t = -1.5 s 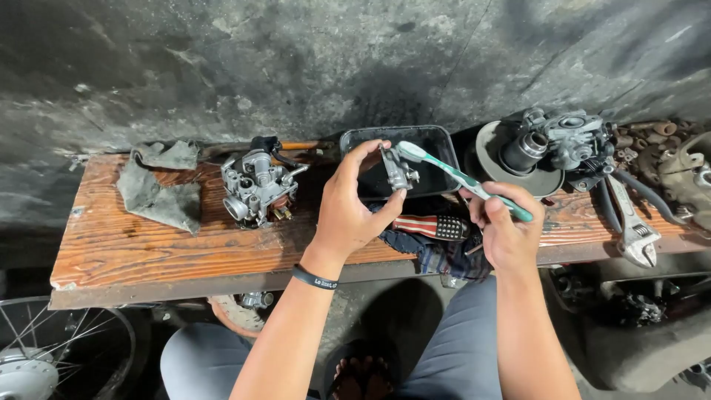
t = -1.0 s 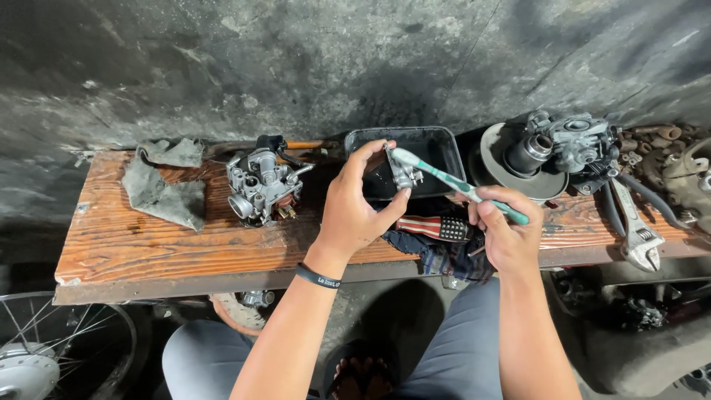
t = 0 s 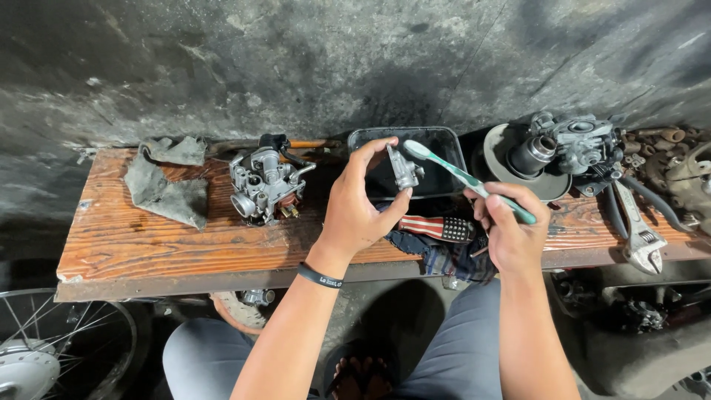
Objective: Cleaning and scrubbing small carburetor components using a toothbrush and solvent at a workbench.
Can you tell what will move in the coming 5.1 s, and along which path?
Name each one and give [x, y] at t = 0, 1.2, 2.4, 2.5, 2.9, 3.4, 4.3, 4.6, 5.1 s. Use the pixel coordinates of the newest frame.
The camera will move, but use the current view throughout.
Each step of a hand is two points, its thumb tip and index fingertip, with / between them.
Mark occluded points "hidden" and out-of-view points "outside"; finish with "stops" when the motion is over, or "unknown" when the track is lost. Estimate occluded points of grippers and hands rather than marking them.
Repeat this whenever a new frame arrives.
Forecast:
small metal carburetor float bowl: [402, 168] [386, 176] [383, 170] [383, 170] [387, 162] [388, 164] [388, 162] [386, 153] [385, 159]
left hand: [409, 190]/[388, 143] [403, 176]/[398, 156] [398, 170]/[391, 150] [393, 170]/[391, 148] [388, 171]/[385, 135] [391, 170]/[392, 142] [389, 172]/[385, 151] [379, 164]/[375, 136] [400, 173]/[387, 139]
right hand: [492, 199]/[487, 190] [487, 202]/[484, 192] [488, 201]/[478, 189] [487, 202]/[478, 189] [482, 199]/[476, 187] [490, 203]/[482, 193] [476, 201]/[474, 190] [489, 189]/[482, 179] [506, 195]/[503, 183]

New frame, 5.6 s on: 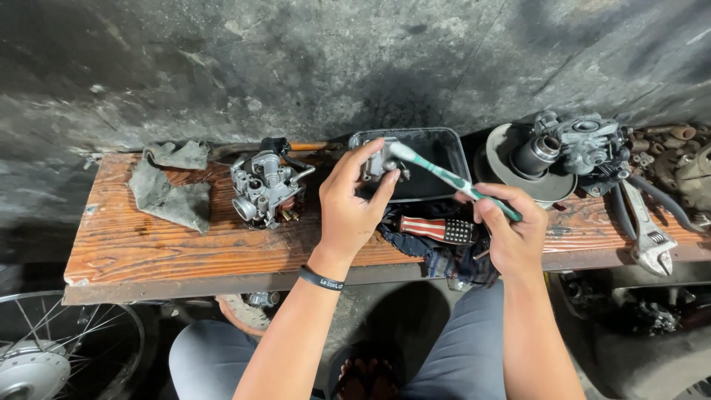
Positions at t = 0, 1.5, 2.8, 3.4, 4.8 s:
green and white toothbrush: [455, 181] [457, 191] [451, 184] [450, 200] [464, 184]
right hand: [478, 198]/[477, 186] [465, 196]/[467, 190] [476, 197]/[469, 182] [461, 201]/[456, 193] [492, 190]/[484, 182]

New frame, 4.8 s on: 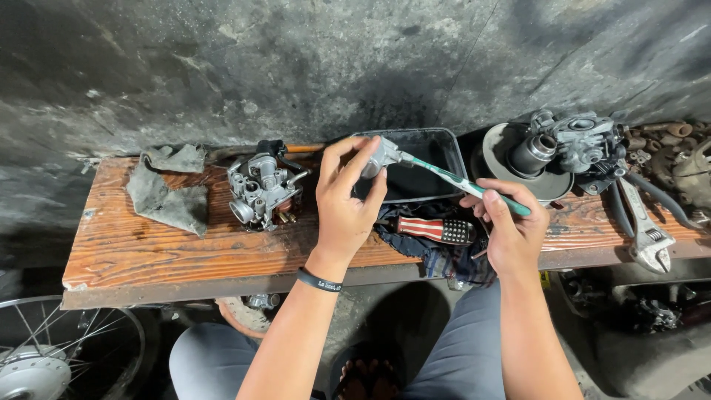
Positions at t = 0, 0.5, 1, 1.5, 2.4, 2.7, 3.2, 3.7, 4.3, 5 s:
green and white toothbrush: [460, 183] [478, 171] [451, 179] [456, 175] [459, 178] [456, 188] [459, 186] [447, 182] [463, 182] [455, 189]
left hand: [381, 168]/[377, 137] [383, 169]/[364, 126] [389, 173]/[375, 131] [390, 172]/[385, 141] [388, 170]/[382, 141] [387, 169]/[379, 142] [386, 168]/[379, 141] [384, 167]/[376, 140] [378, 163]/[373, 135] [390, 171]/[379, 141]
right hand: [489, 190]/[480, 181] [511, 191]/[502, 178] [483, 197]/[474, 183] [487, 191]/[477, 177] [488, 195]/[484, 182] [485, 197]/[481, 189] [487, 198]/[485, 189] [472, 199]/[467, 189] [488, 190]/[482, 182] [480, 195]/[470, 186]

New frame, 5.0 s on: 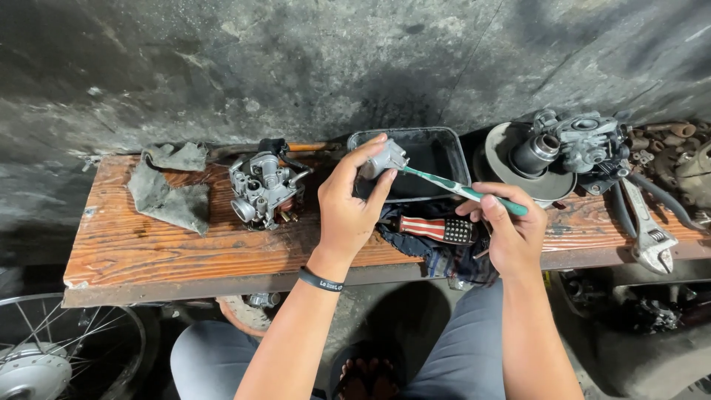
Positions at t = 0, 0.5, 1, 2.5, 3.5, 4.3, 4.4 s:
green and white toothbrush: [458, 189] [467, 186] [476, 182] [465, 185] [417, 202] [400, 197] [401, 200]
left hand: [393, 171]/[382, 140] [389, 167]/[378, 137] [383, 164]/[385, 143] [385, 167]/[375, 145] [380, 167]/[373, 151] stops
right hand: [483, 195]/[473, 186] [504, 197]/[490, 188] [520, 195]/[506, 186] [500, 199]/[496, 194] [428, 242]/[437, 232] [399, 231]/[415, 228] [400, 234]/[410, 232]

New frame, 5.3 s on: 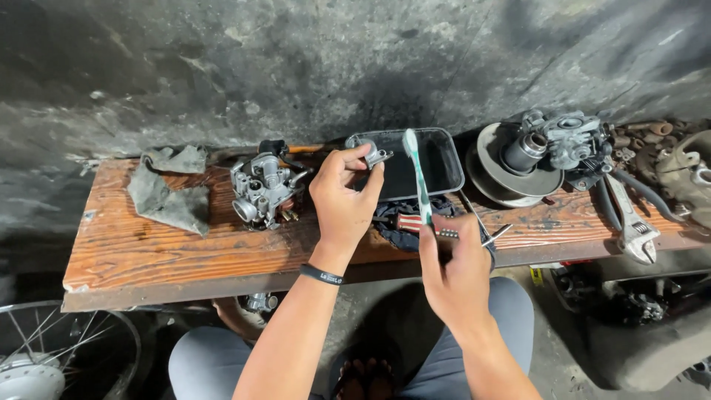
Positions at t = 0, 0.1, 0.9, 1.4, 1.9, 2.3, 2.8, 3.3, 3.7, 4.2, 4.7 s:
green and white toothbrush: [423, 196] [420, 206] [469, 177] [460, 185] [466, 186] [469, 176] [469, 176] [476, 176] [463, 184] [458, 183] [471, 176]
small metal carburetor float bowl: [372, 156] [372, 156] [377, 150] [389, 150] [391, 152] [397, 157] [400, 161] [402, 159] [387, 161] [382, 163] [387, 167]
left hand: [377, 162]/[366, 145] [376, 165]/[370, 148] [377, 164]/[358, 136] [387, 165]/[372, 162] [391, 168]/[380, 168] [396, 171]/[386, 169] [398, 176]/[389, 171] [400, 173]/[390, 169] [394, 174]/[381, 177] [399, 171]/[376, 137] [403, 180]/[376, 134]
right hand: [427, 231]/[434, 228] [425, 245]/[434, 244] [497, 179]/[489, 175] [492, 182]/[480, 181] [519, 197]/[498, 187] [520, 196]/[500, 182] [520, 192]/[499, 178] [522, 183]/[502, 176] [493, 181]/[477, 179] [483, 183]/[476, 180] [522, 191]/[501, 178]

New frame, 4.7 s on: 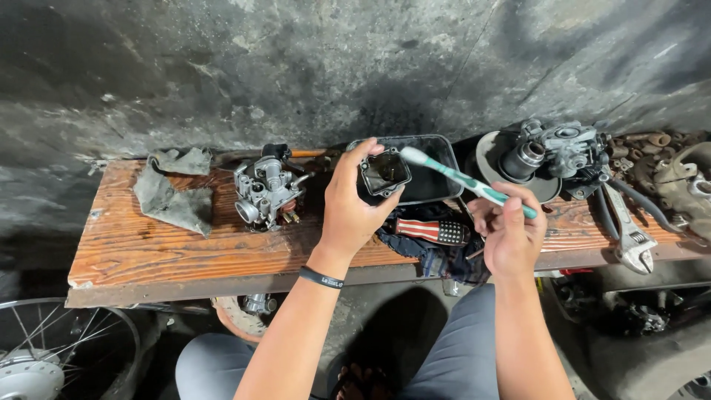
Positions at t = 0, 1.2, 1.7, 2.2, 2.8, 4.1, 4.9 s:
green and white toothbrush: [468, 182] [451, 189] [452, 188] [451, 186] [458, 188] [449, 198] [448, 192]
left hand: [400, 184]/[374, 139] [383, 180]/[383, 144] [383, 184]/[381, 146] [383, 182]/[382, 147] [383, 181]/[387, 151] [378, 182]/[388, 151] [385, 185]/[373, 145]
right hand: [517, 197]/[497, 185] [483, 200]/[473, 192] [484, 201]/[474, 192] [483, 198]/[473, 192] [498, 195]/[485, 193] [493, 199]/[478, 199] [486, 202]/[475, 198]

